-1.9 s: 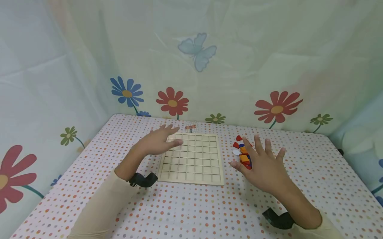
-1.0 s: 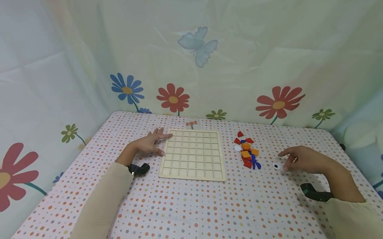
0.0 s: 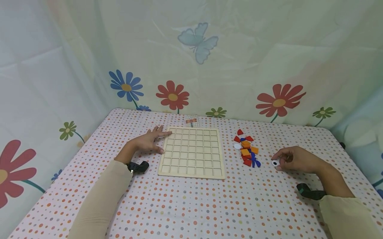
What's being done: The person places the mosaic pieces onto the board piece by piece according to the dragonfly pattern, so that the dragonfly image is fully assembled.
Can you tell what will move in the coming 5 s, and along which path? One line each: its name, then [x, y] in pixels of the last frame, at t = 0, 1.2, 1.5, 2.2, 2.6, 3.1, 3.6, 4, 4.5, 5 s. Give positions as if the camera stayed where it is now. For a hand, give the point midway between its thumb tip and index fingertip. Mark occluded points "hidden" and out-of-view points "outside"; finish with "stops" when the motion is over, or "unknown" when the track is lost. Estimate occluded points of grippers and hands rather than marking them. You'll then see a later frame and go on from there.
white square eye tile: [275, 163] [271, 159] [270, 155] [262, 145] [247, 146] [225, 146] [202, 139] [195, 135] stops
right hand: [282, 164] [279, 163] [279, 158] [272, 149] [257, 150] [234, 150] [211, 142] [203, 138] stops

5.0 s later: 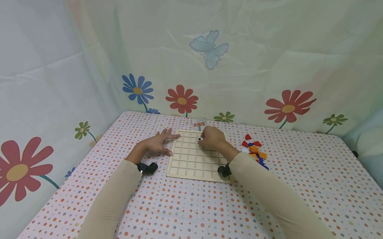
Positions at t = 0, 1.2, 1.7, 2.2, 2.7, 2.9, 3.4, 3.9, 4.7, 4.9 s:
right hand: [209, 142] [211, 138] [234, 146] [254, 151] [255, 152] [254, 152] [253, 151] [255, 155] [250, 156] [250, 157]

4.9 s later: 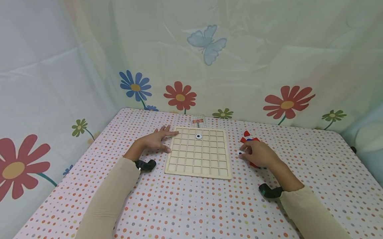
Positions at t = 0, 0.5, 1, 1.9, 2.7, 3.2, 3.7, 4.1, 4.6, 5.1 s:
white square eye tile: [241, 153] [240, 154] [240, 153] [241, 152] [240, 150] [231, 150] [208, 143] [195, 136] [192, 135] [192, 135]
right hand: [248, 154] [248, 154] [249, 155] [250, 155] [249, 152] [241, 152] [217, 146] [203, 138] [199, 137] [199, 137]

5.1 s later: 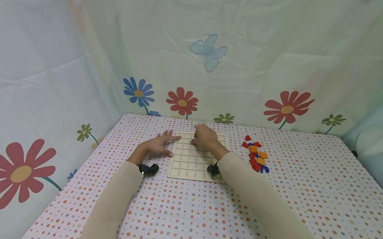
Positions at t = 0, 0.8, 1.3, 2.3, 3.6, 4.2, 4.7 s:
right hand: [201, 141] [200, 141] [198, 151] [230, 162] [265, 152] stops

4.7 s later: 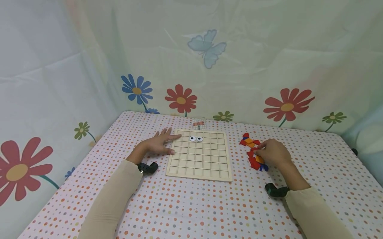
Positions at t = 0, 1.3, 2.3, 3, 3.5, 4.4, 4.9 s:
red quarter-circle tile: [256, 150] [251, 149] [202, 149] [193, 145] stops
right hand: [266, 153] [263, 152] [212, 149] [203, 146] [202, 147] [202, 148] [209, 147]

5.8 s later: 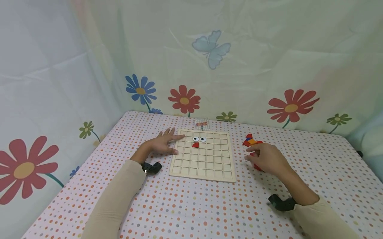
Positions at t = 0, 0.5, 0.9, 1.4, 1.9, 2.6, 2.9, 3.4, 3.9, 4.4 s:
red quarter-circle tile: [253, 154] [253, 154] [253, 154] [253, 153] [250, 154] [250, 154] [249, 154] [250, 154] [251, 154] [243, 152]
right hand: [254, 155] [262, 156] [262, 156] [264, 156] [261, 156] [259, 157] [257, 156] [257, 156] [258, 157] [249, 153]

